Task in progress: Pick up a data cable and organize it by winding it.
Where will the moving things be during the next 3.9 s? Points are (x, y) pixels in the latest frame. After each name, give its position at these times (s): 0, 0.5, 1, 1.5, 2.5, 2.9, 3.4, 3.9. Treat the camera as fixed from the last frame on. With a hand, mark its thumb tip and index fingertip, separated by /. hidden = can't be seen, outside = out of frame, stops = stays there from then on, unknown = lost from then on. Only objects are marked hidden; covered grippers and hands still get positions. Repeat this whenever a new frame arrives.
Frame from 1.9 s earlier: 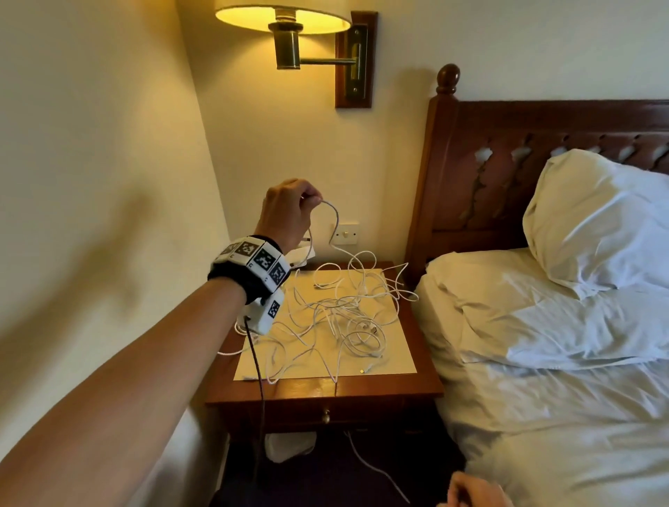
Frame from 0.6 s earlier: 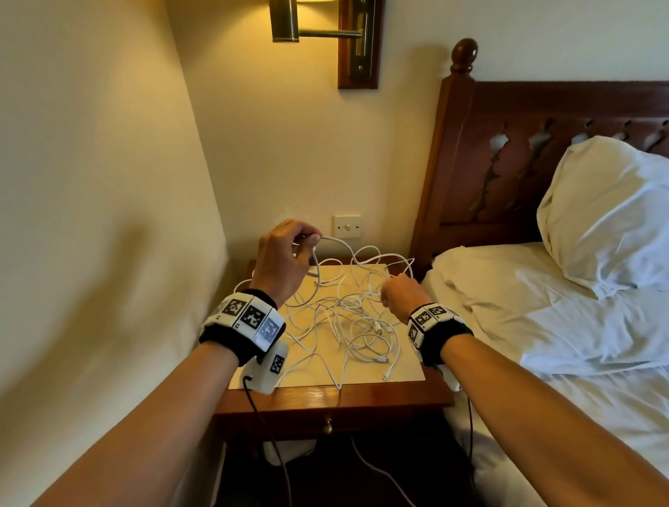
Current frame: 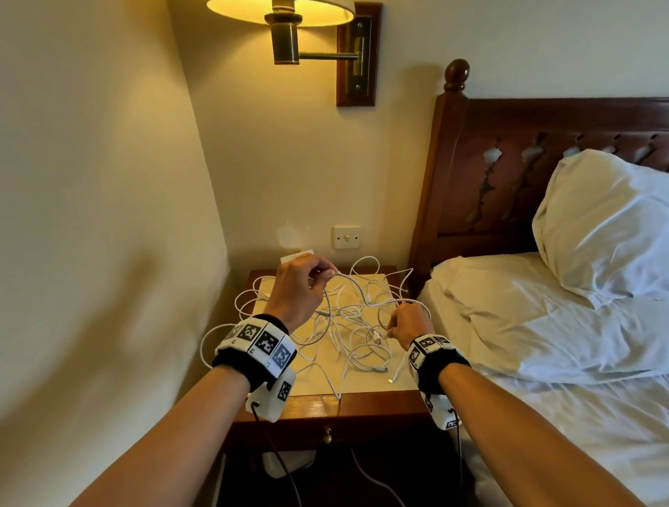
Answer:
white data cable: (353, 282) (354, 294) (365, 275) (355, 208) (334, 178) (233, 194) (284, 215) (333, 196)
left hand: (330, 270)/(335, 272) (335, 284)/(338, 286) (343, 267)/(347, 266) (313, 177)/(318, 176) (354, 100)/(355, 95) outside/(260, 9) (313, 68)/(347, 96) (363, 52)/(390, 84)
right hand: (388, 334)/(389, 332) (413, 334)/(398, 328) (416, 339)/(413, 327) (423, 185)/(425, 175) (372, 71)/(357, 88) outside outside outside

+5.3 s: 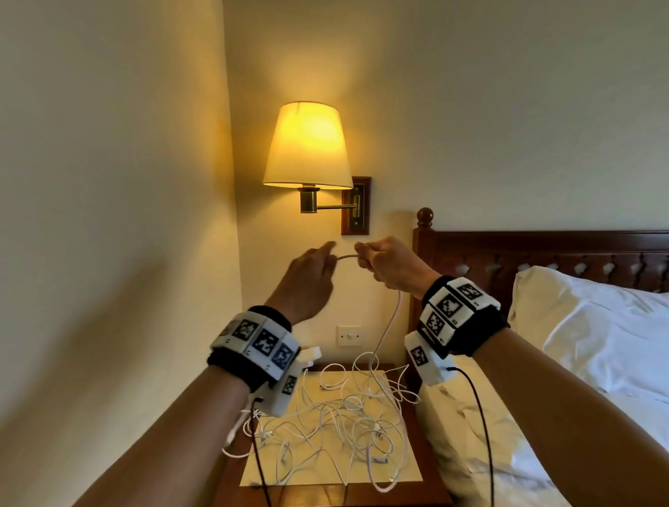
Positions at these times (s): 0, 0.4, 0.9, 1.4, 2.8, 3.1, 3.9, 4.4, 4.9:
white data cable: (397, 303) (333, 258) (342, 289) (363, 268) (332, 344) (369, 281) (365, 274) (382, 278) (364, 296)
left hand: (333, 258)/(337, 250) (298, 277)/(296, 271) (290, 274)/(289, 273) (357, 269)/(361, 287) (369, 258)/(364, 287) (363, 246)/(358, 269) (331, 315)/(333, 336) (374, 272)/(365, 295) (364, 264)/(344, 279)
right hand: (356, 243)/(358, 268) (380, 257)/(386, 281) (394, 258)/(400, 282) (368, 248)/(373, 274) (383, 260)/(367, 275) (379, 260)/(362, 277) (409, 232)/(401, 240) (377, 250)/(363, 267) (370, 265)/(358, 286)

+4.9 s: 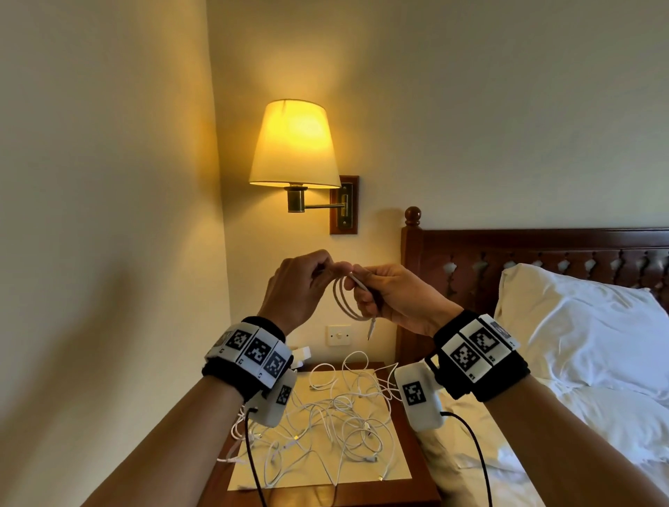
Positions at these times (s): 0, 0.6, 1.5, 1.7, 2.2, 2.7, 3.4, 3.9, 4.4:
white data cable: (350, 296) (380, 266) (358, 294) (352, 295) (343, 295) (336, 299) (341, 293) (334, 301) (351, 315)
left hand: (349, 264)/(329, 279) (311, 320)/(310, 340) (351, 270)/(344, 265) (344, 270)/(350, 279) (332, 266)/(338, 288) (325, 274)/(332, 294) (328, 267)/(336, 291) (320, 274)/(325, 297) (313, 327)/(326, 338)
right hand: (355, 265)/(344, 286) (400, 240)/(395, 248) (358, 266)/(348, 286) (361, 261)/(353, 281) (355, 269)/(344, 287) (354, 279)/(351, 282) (345, 288)/(354, 276) (354, 293)/(340, 310) (373, 305)/(362, 316)

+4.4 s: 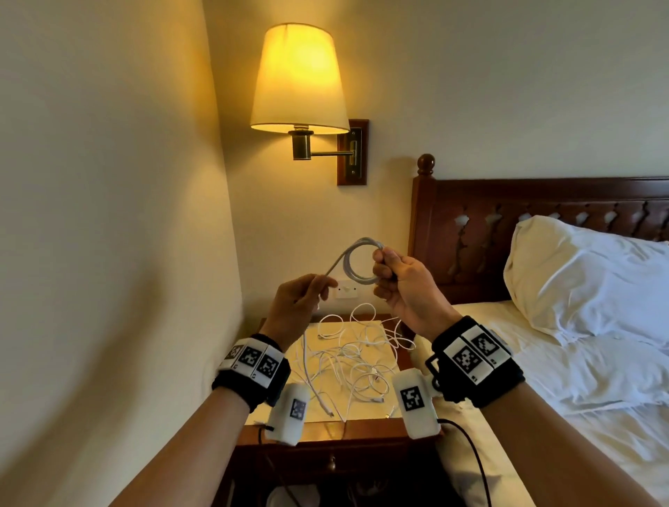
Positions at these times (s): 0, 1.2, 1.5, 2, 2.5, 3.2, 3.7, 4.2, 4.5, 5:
white data cable: (363, 261) (363, 277) (350, 276) (346, 269) (355, 260) (355, 255) (346, 261) (332, 239) (334, 238) (341, 243)
left hand: (323, 274)/(336, 285) (326, 254)/(330, 254) (318, 254)/(324, 253) (328, 266)/(341, 263) (329, 270)/(336, 270) (349, 279)/(349, 294) (337, 231)/(346, 254) (311, 227)/(326, 239) (311, 231)/(329, 236) (317, 233)/(336, 243)
right hand: (386, 250)/(374, 261) (376, 251)/(370, 272) (367, 251)/(361, 270) (364, 244)/(356, 262) (374, 237)/(362, 255) (360, 223)/(356, 245) (346, 238)/(337, 238) (358, 271)/(345, 250) (368, 260)/(359, 253) (361, 258)/(350, 257)

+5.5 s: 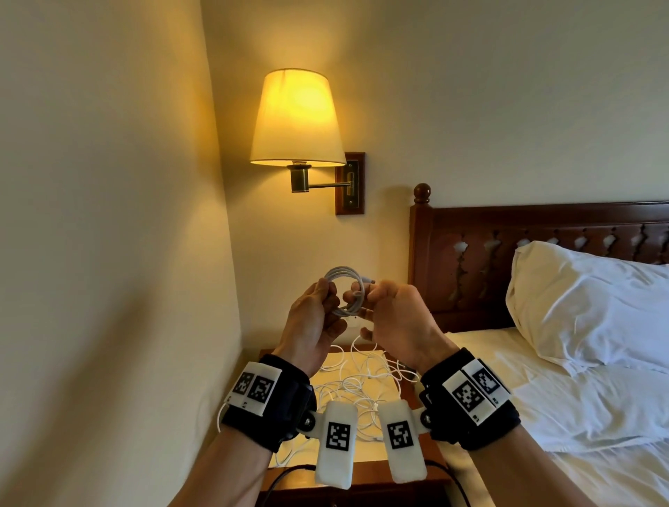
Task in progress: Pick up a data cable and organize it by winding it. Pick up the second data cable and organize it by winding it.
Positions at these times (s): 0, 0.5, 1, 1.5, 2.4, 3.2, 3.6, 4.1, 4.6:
white data cable: (344, 291) (345, 290) (351, 306) (378, 353) hidden (417, 451) stops
left hand: (324, 280)/(340, 292) (325, 280)/(341, 292) (329, 294)/(350, 307) (365, 354)/(368, 357) unknown
right hand: (360, 299)/(347, 291) (362, 285)/(363, 277) (373, 300)/(376, 298) (393, 362)/(407, 346) unknown

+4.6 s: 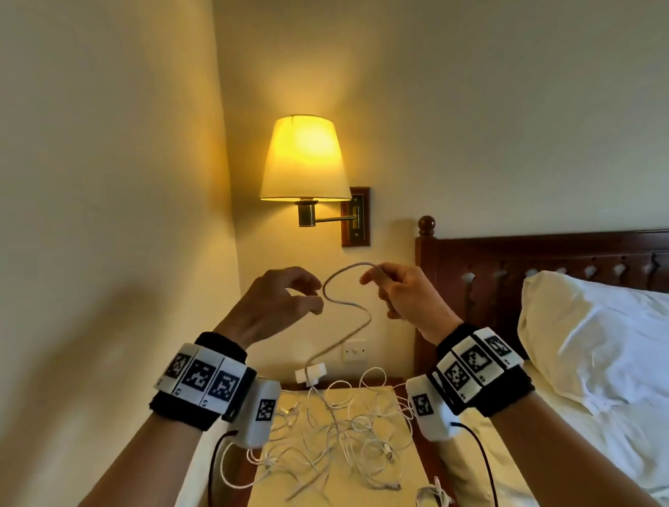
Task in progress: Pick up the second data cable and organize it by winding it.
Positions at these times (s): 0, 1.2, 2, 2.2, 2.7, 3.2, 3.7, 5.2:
white data cable: (350, 324) (331, 356) (335, 306) (341, 288) (338, 291) (328, 287) (318, 278) (366, 308)
left hand: (324, 299)/(325, 285) (328, 258)/(345, 271) (323, 283)/(327, 260) (331, 293)/(343, 289) (334, 291)/(341, 285) (288, 287)/(302, 303) (288, 279)/(301, 292) (360, 266)/(357, 288)
right hand: (373, 269)/(361, 281) (334, 301)/(318, 331) (348, 264)/(344, 288) (348, 273)/(349, 301) (344, 279)/(341, 303) (367, 280)/(367, 307) (373, 276)/(371, 300) (375, 281)/(356, 298)

